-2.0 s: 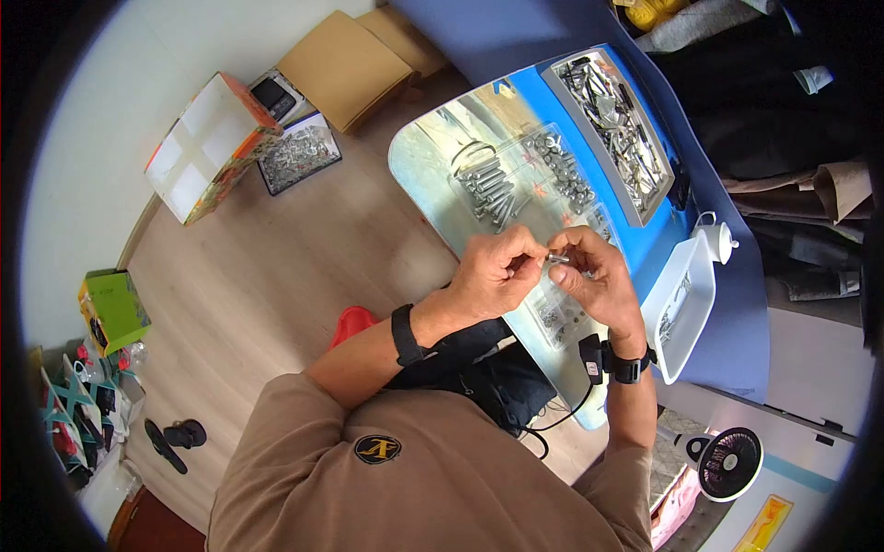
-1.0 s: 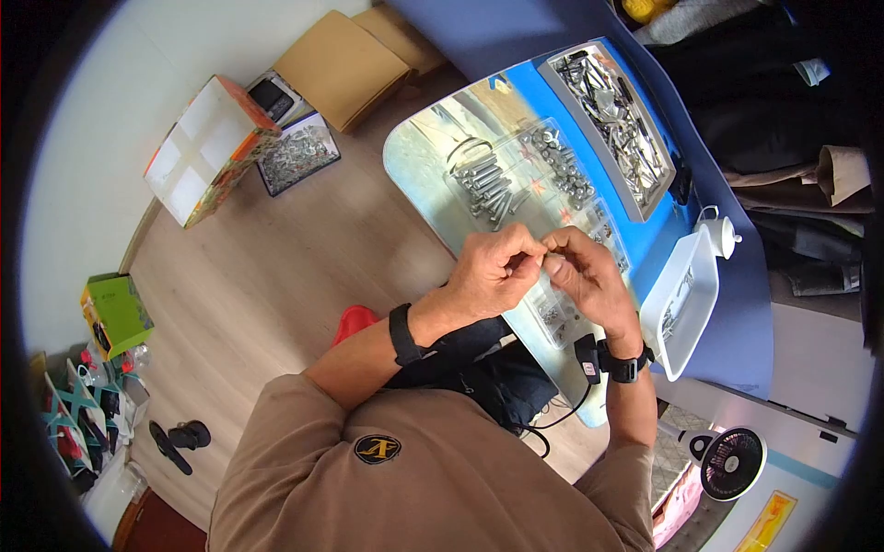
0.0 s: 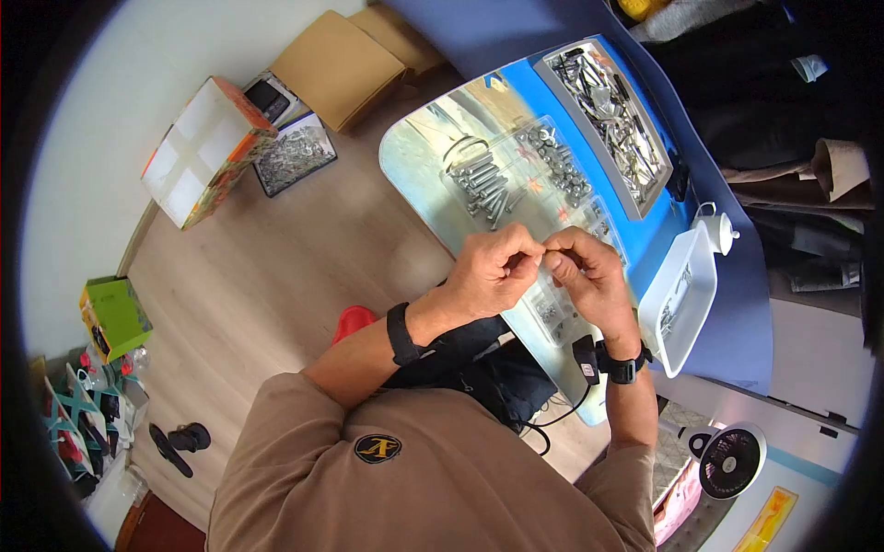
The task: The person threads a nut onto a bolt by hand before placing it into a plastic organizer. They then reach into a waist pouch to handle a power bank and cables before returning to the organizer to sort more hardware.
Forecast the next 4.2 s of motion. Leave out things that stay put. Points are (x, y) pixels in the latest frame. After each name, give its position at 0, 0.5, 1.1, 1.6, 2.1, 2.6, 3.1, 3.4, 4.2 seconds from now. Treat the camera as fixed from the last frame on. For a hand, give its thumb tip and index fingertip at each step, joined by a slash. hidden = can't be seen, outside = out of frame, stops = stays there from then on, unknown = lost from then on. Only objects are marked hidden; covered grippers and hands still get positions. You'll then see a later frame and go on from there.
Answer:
silver bolt: hidden hidden (548, 255) (587, 234) (595, 199) hidden hidden hidden hidden
small steel nut: hidden hidden (551, 255) (583, 234) (591, 198) hidden hidden hidden hidden
left hand: (539, 256)/(535, 256) (541, 258)/(534, 256) (537, 256)/(540, 250) (533, 254)/(543, 246) (537, 263)/(544, 256) (538, 265)/(546, 258) (526, 408)/(533, 401) (493, 443)/(501, 421) (497, 439)/(502, 425)
right hand: (553, 247)/(546, 254) (542, 258)/(543, 251) (558, 263)/(556, 251) (595, 242)/(594, 230) (606, 204)/(602, 194) (617, 216)/(616, 193) (567, 410)/(564, 400) (529, 442)/(528, 436) (499, 458)/(513, 426)

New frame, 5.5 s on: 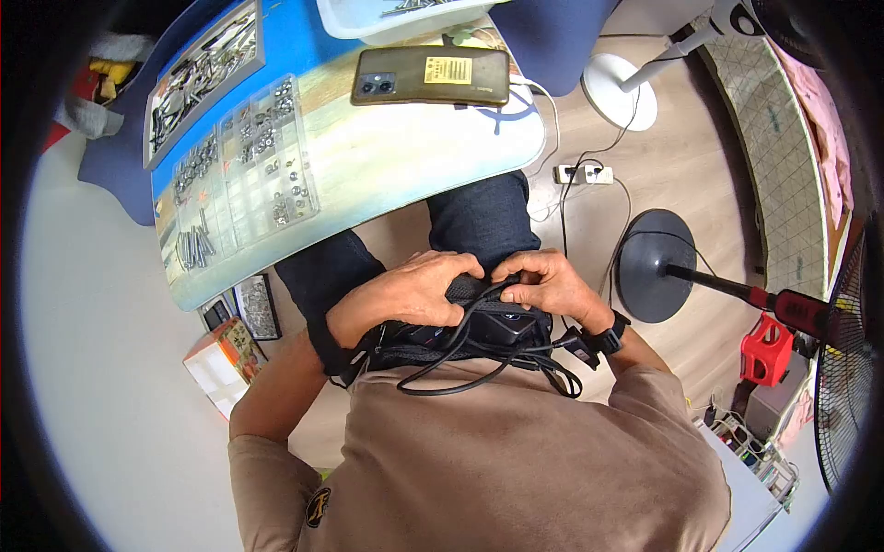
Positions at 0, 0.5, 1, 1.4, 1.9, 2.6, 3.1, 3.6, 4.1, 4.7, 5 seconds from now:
black power bank with display: (508, 326) (517, 336) (509, 342) (498, 336) (472, 314) (449, 307) (434, 296) (479, 280) stops
black cables: (477, 338) (482, 349) (474, 354) (458, 350) (448, 338) (434, 331) (417, 315) (442, 286) stops
left hand: (450, 315)/(466, 281) (469, 304)/(477, 285) (463, 306)/(482, 290) (452, 305)/(476, 287) (410, 307)/(430, 282) (376, 321)/(396, 286) (362, 314)/(390, 279) (348, 297)/(368, 270) (266, 314)/(282, 290) (255, 242)/(267, 236) (312, 227)/(320, 217)
right hand: (503, 299)/(496, 280) (538, 335)/(530, 335) (541, 339)/(534, 340) (533, 339)/(528, 333) (503, 319)/(497, 303) (459, 329)/(481, 299) (434, 317)/(451, 294) (472, 328)/(484, 306) (507, 264)/(485, 233) (396, 42)/(377, 31) outside

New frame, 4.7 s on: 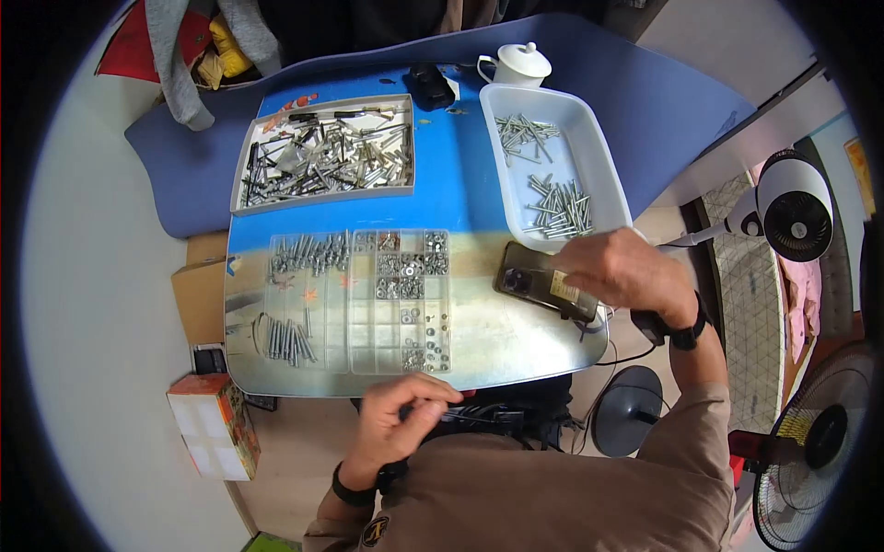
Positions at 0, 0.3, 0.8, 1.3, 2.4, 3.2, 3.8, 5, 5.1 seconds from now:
silver bolt: (307, 322) (307, 322) (307, 322) (307, 322) (307, 322) (308, 327) hidden (356, 348) (357, 348)
left hand: (439, 403)/(446, 399) (481, 400)/(488, 394) (458, 409)/(464, 404) (413, 382)/(417, 374) (374, 378)/(370, 368) (372, 385)/(369, 375) (357, 372)/(331, 365) (350, 355)/(340, 353) (350, 357)/(340, 354)
right hand: (574, 285)/(563, 268) (573, 213)/(565, 203) (581, 242)/(576, 233) (554, 248)/(547, 237) (349, 255)/(351, 247) (325, 317)/(303, 317) (351, 340)/(338, 333) (374, 240)/(363, 240) (375, 242)/(366, 242)

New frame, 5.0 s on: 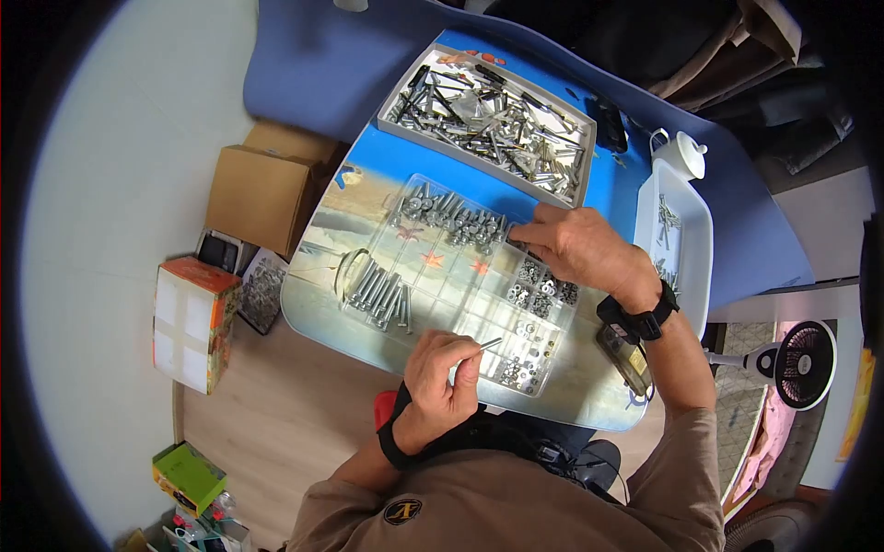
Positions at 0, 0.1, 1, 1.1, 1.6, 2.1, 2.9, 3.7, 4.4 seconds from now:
silver bolt: (485, 345) (485, 345) (478, 348) (479, 348) (475, 350) (489, 343) (487, 353) (508, 389) (491, 373)
small metal washer: hidden hidden hidden hidden (525, 234) (502, 337) (483, 356) (496, 396) hidden
left hand: (478, 351)/(473, 345) (477, 352)/(472, 347) (470, 349)/(469, 332) (469, 348)/(471, 329) (469, 351)/(467, 338) (478, 351)/(475, 342) (479, 359)/(472, 341) (495, 399)/(495, 349) (493, 377)/(490, 367)
right hand: (540, 245)/(527, 239) (538, 247)/(527, 241) (545, 247)/(541, 244) (545, 248)/(541, 243) (542, 246)/(536, 239) (505, 336)/(502, 326) (488, 363)/(484, 345) (502, 407)/(501, 396) (595, 313)/(590, 288)

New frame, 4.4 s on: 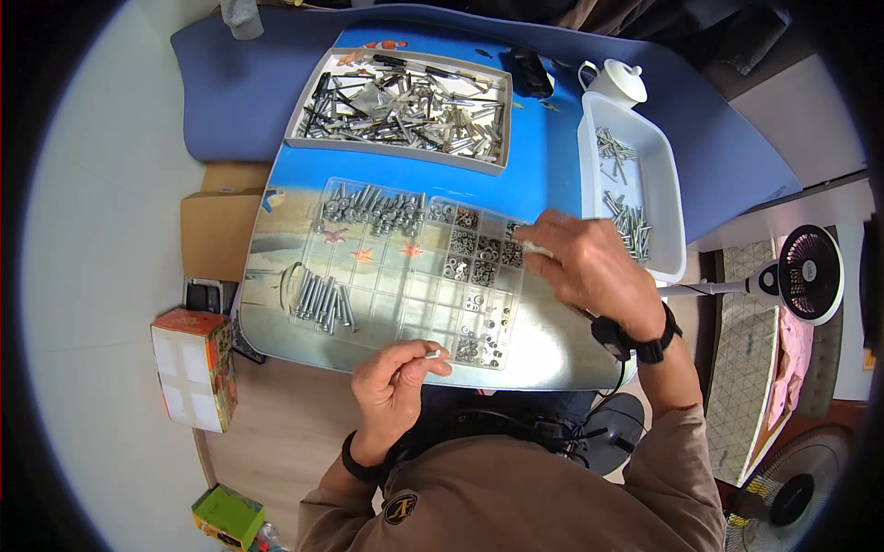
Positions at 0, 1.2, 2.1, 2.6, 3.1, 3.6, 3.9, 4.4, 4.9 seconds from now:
silver bolt: (435, 355) (429, 348) (467, 343) (467, 360) (460, 414) (451, 432) (443, 434) (439, 430) (435, 439)
small steel nut: hidden (509, 231) (476, 335) (477, 356) (469, 414) (461, 430) (456, 432) (450, 427) hidden
left hand: (431, 359)/(430, 349) (424, 349)/(421, 342) (459, 355)/(462, 350) (457, 370)/(463, 369) (449, 413)/(458, 420) (441, 435)/(448, 441) (433, 440)/(436, 440) (429, 435)/(431, 437) (426, 438)/(436, 448)
right hand: (533, 269)/(519, 245) (526, 240)/(523, 239) (482, 342)/(486, 336) (481, 368)/(480, 351) (477, 419)/(468, 407) (469, 435)/(459, 424) (456, 447)/(447, 425) (453, 436)/(446, 419) (461, 436)/(446, 432)

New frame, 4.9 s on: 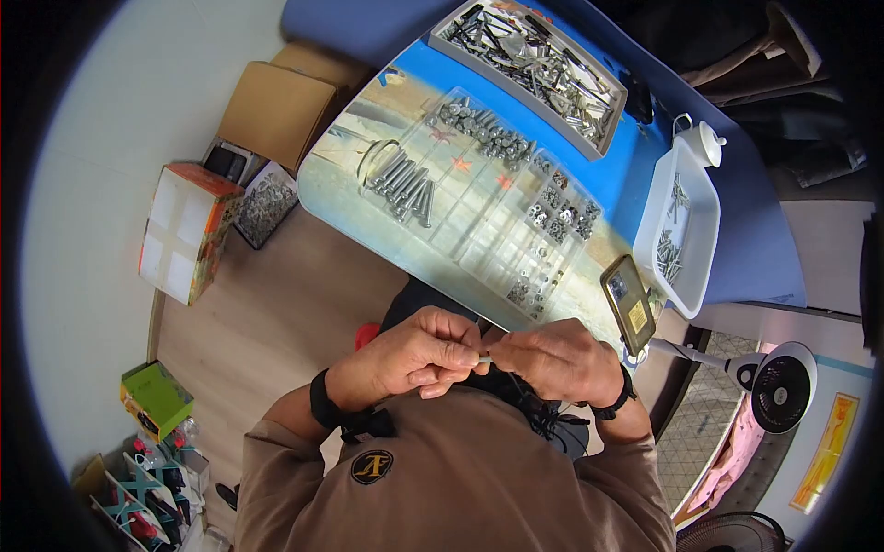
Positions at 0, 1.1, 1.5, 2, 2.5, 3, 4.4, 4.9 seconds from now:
silver bolt: (483, 359) (482, 372) (484, 353) (493, 341) (505, 338) (505, 331) (482, 235) (475, 237)
small steel nut: hidden hidden (495, 356) (500, 341) (516, 337) (518, 331) (494, 233) (490, 232)
left hand: (477, 355)/(478, 371) (478, 365)/(475, 383) (475, 353)/(471, 362) (487, 347)/(487, 342) (491, 340)/(492, 336) (491, 332)/(493, 327) (475, 242)/(473, 234) (474, 244)/(470, 235)
right hand: (505, 366)/(499, 355) (510, 375)/(494, 364) (497, 360)/(492, 339) (502, 344)/(507, 347) (515, 344)/(517, 328) (511, 344)/(508, 321) (497, 251)/(499, 230) (500, 243)/(502, 224)

